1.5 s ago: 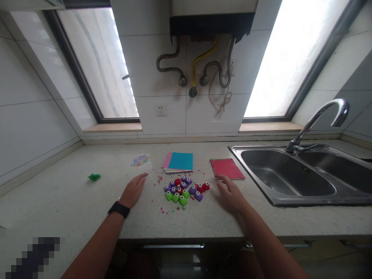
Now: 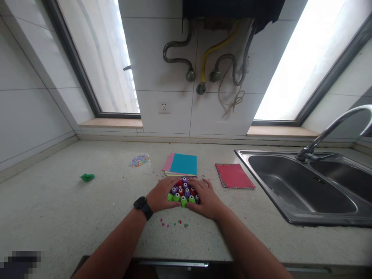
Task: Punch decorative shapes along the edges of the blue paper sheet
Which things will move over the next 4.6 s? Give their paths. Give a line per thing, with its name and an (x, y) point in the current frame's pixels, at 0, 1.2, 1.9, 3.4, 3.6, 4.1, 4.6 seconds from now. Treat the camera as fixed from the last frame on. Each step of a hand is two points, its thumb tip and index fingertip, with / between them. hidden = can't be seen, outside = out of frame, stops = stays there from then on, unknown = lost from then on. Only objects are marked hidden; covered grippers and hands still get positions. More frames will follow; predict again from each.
blue paper sheet: (184, 164) (183, 163) (183, 164) (192, 162) (193, 160) (192, 160) (201, 155)
stack of pastel paper sheets: (178, 168) (179, 167) (181, 167) (179, 166) (179, 166) (180, 166) (193, 168)
left hand: (181, 206)/(182, 179) (167, 167)/(168, 164) (173, 172)/(171, 165) (173, 172)/(174, 162) (173, 172)/(174, 163) (174, 173)/(178, 169) (172, 169)/(174, 163)
right hand: (188, 205)/(187, 183) (194, 168)/(194, 163) (194, 171)/(194, 162) (201, 166)/(202, 160) (201, 163)/(203, 159) (203, 161)/(199, 162) (210, 159)/(207, 156)

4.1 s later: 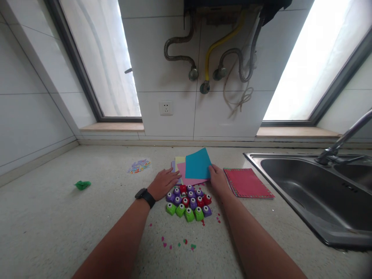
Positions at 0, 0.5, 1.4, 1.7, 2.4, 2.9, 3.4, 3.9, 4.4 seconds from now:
blue paper sheet: (198, 165) (208, 159) (190, 174) (179, 164) (174, 162) (176, 160) (174, 165) (176, 168) (177, 170)
purple craft punch: (207, 211) (207, 211) (207, 211) (207, 211) (208, 185) (205, 182) (201, 182) (201, 185) (201, 186)
stack of pastel paper sheets: (185, 171) (201, 170) stops
left hand: (177, 180)/(182, 176) (176, 176)/(178, 168) (186, 183)/(183, 191) (179, 175)/(179, 177) (178, 177)/(179, 180) (181, 177)/(178, 178) (181, 179)/(181, 179) (184, 180)/(182, 183) (186, 182)/(184, 186)
right hand: (210, 166)/(206, 168) (219, 163)/(215, 161) (214, 171)/(208, 172) (212, 183)/(213, 186) (208, 190)/(210, 184) (206, 184)/(209, 181) (202, 186)/(199, 178) (199, 188)/(198, 182) (201, 188)/(199, 182)

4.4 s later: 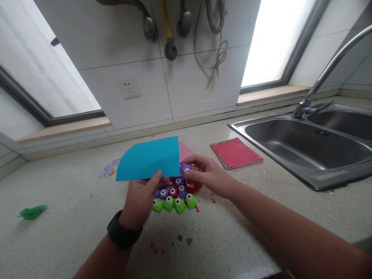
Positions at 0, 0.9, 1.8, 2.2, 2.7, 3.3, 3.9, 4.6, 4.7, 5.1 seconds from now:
blue paper sheet: (151, 160) (150, 159) (165, 168) (164, 164) (160, 163) (160, 162) (160, 161) (158, 160) (157, 159) (156, 157)
purple craft punch: (185, 170) (186, 170) (194, 174) (191, 172) stops
left hand: (165, 171)/(164, 176) (166, 172)/(165, 177) (146, 166)/(153, 178) (155, 171)/(160, 170) (152, 170)/(158, 168) (155, 169)/(158, 165) (156, 169)/(159, 165) (157, 170)/(155, 160) stops
right hand: (184, 173)/(182, 167) (183, 176)/(183, 166) (193, 171)/(194, 174) (189, 172)/(187, 169) (187, 169)/(186, 170) (188, 167)/(188, 170) (189, 168)/(188, 170) (188, 170)/(187, 171) stops

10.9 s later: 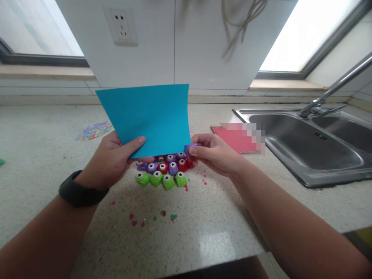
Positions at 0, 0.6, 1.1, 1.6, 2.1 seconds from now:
blue paper sheet: (148, 120) (145, 119) (147, 120) (155, 126) (153, 126)
purple craft punch: (189, 150) (200, 153) (196, 178) stops
right hand: (188, 150)/(190, 151) (198, 151)/(196, 156) (195, 178)/(200, 178) (202, 129)/(199, 144) (200, 135)/(196, 135)

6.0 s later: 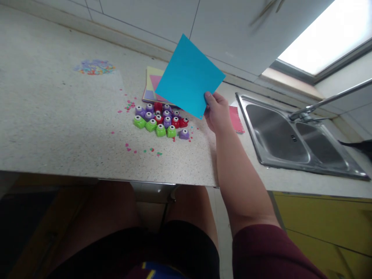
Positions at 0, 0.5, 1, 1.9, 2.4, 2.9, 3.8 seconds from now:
blue paper sheet: (189, 78) (190, 77) (193, 75) (167, 71) (135, 38) (145, 48) (153, 62)
purple craft punch: (184, 134) (184, 134) (184, 134) (184, 134) (184, 134) (184, 134) (193, 93)
right hand: (206, 91)/(202, 96) (205, 89)/(202, 95) (210, 87)/(205, 92) (193, 91)/(188, 99) (160, 181)/(137, 181) unknown

